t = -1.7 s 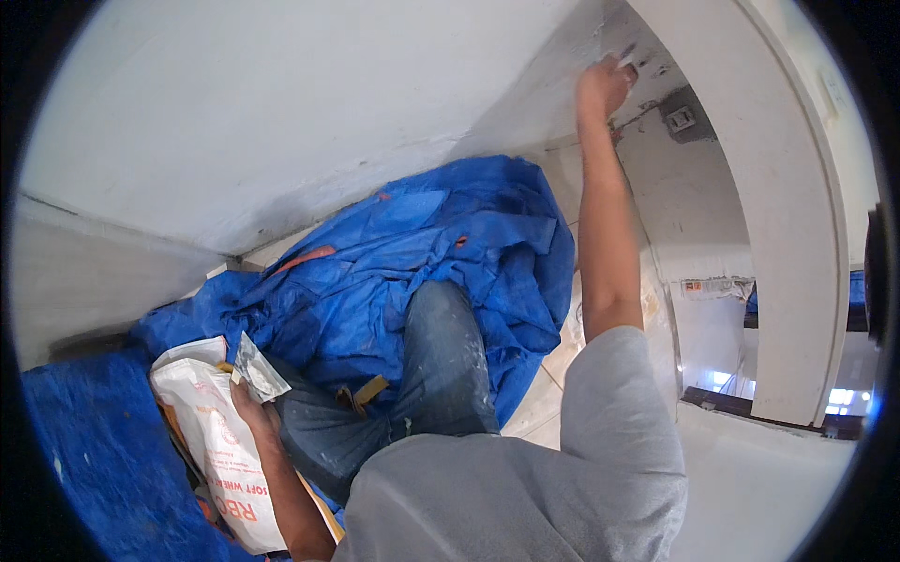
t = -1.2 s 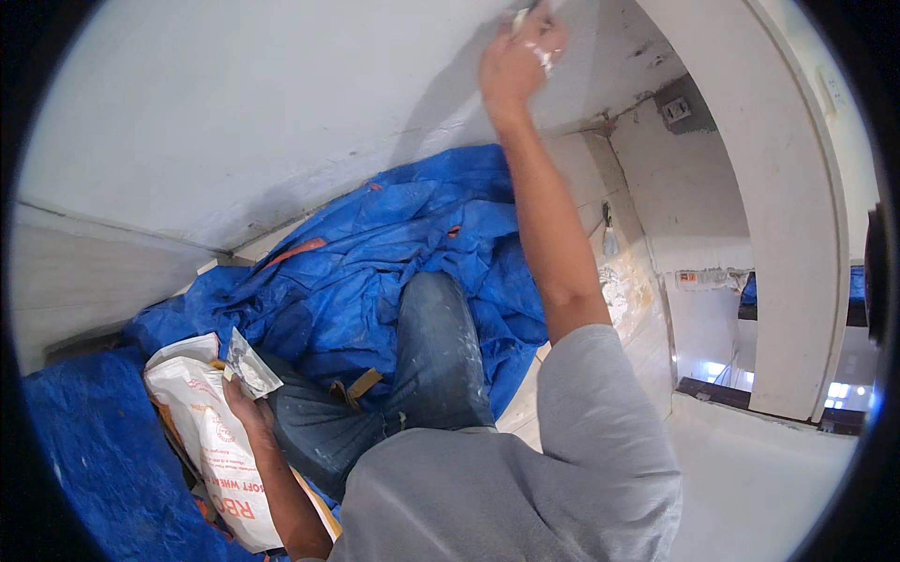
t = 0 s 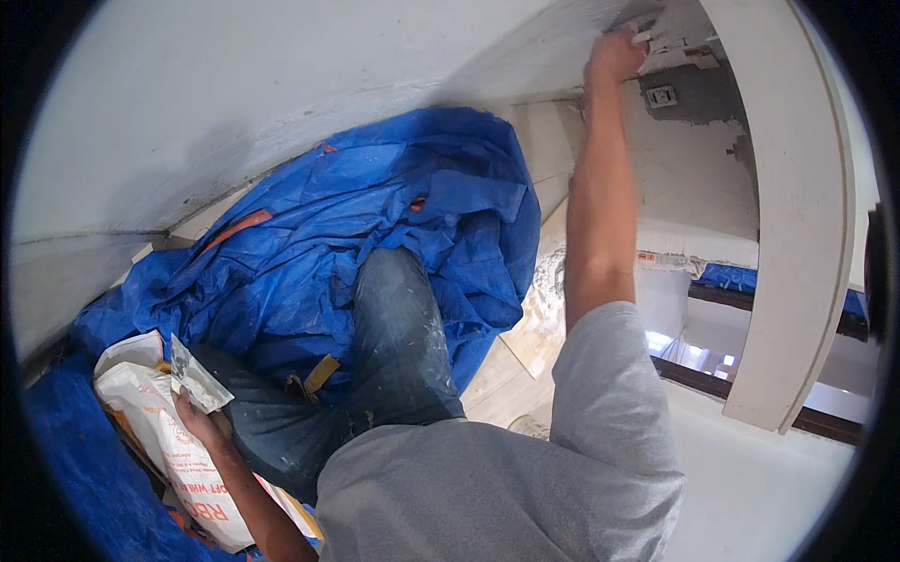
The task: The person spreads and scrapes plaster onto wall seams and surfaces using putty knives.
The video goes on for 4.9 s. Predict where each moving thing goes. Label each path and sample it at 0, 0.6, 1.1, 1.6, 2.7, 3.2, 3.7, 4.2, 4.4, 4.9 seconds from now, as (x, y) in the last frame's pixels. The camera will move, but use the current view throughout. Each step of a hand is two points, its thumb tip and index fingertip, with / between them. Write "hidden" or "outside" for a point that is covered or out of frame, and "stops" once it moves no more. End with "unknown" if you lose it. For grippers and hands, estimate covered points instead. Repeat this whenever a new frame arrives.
wide dark-bladed putty knife: (641, 30) (649, 39) (631, 40) outside (619, 18) (653, 58) (647, 45) (667, 50) (655, 44) (646, 42)
right hand: (626, 27)/(629, 31) (634, 34)/(636, 40) (616, 34)/(631, 35) outside (606, 14)/(601, 15) (645, 52)/(652, 56) (636, 45)/(645, 47) (656, 47)/(658, 53) (653, 45)/(650, 57) (640, 46)/(645, 47)

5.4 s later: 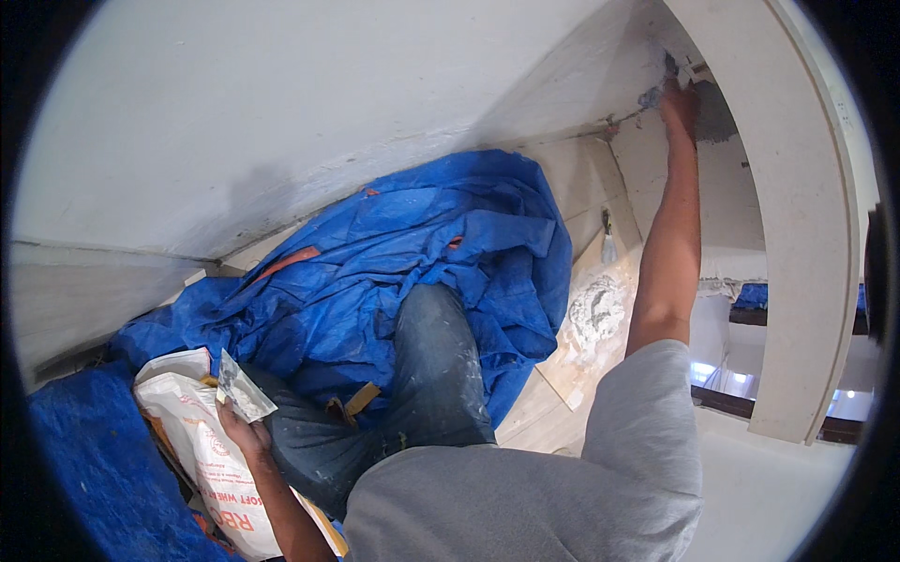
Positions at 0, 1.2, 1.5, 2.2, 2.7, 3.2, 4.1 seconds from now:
wide dark-bladed putty knife: (672, 67) (670, 74) (668, 69) (624, 65) (652, 78) (620, 72) (515, 52)
right hand: (671, 73)/(678, 83) (666, 81)/(672, 66) (666, 76)/(671, 63) (596, 72)/(601, 73) (646, 72)/(655, 75) (607, 77)/(620, 70) (490, 70)/(523, 50)

